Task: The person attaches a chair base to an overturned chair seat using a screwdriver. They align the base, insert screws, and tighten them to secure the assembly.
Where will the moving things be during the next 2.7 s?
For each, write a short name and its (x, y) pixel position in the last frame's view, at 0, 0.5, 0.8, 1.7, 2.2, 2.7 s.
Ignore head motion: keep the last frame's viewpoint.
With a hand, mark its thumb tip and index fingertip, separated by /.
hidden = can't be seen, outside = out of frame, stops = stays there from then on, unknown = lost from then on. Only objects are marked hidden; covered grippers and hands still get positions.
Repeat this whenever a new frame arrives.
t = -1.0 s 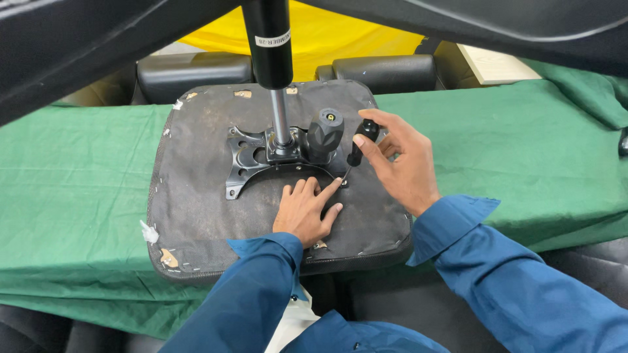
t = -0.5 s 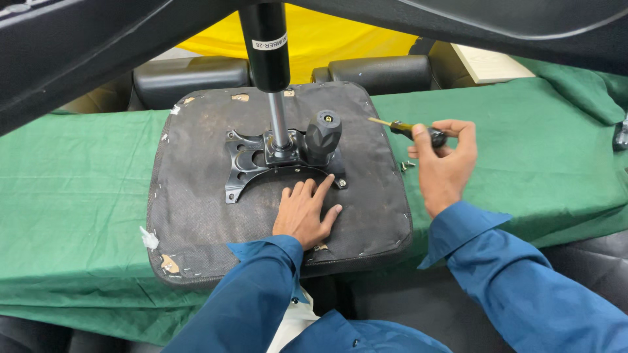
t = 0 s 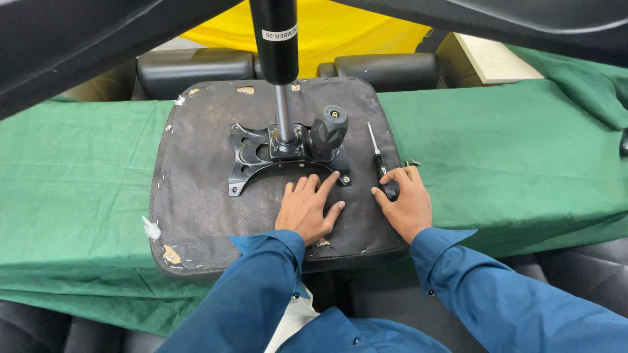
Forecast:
small metal screw: hidden (410, 167) (410, 167) (394, 150) (382, 136) (344, 153)
left hand: (342, 206)/(336, 172) (342, 206)/(337, 173) (342, 208)/(338, 177) (342, 208)/(337, 177) (344, 201)/(337, 179) (345, 160)/(343, 148)
right hand: (375, 189)/(386, 182) (410, 172)/(412, 161) (410, 174)/(409, 160) (413, 167)/(413, 162) (382, 141)/(383, 137) (347, 153)/(346, 151)

